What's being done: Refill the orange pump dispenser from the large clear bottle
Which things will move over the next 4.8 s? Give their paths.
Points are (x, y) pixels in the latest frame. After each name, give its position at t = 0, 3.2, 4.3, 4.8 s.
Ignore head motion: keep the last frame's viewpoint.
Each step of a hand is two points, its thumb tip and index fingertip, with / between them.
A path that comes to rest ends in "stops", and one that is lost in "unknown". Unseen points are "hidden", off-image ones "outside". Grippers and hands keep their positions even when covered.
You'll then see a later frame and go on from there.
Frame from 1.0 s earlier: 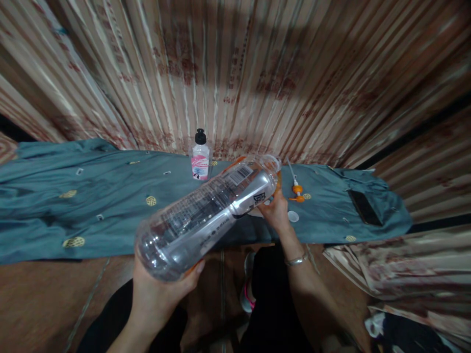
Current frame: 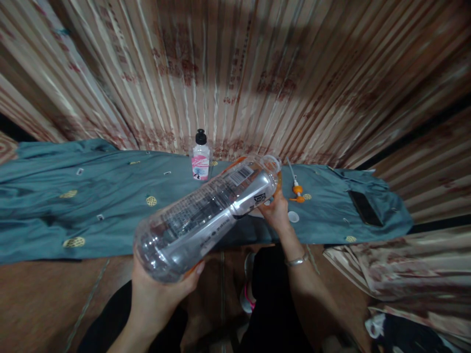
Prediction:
large clear plastic bottle: (206, 217) (215, 211) (214, 206) (216, 210)
left hand: (200, 254)/(162, 224) (212, 250)/(180, 230) (211, 242)/(187, 229) unknown

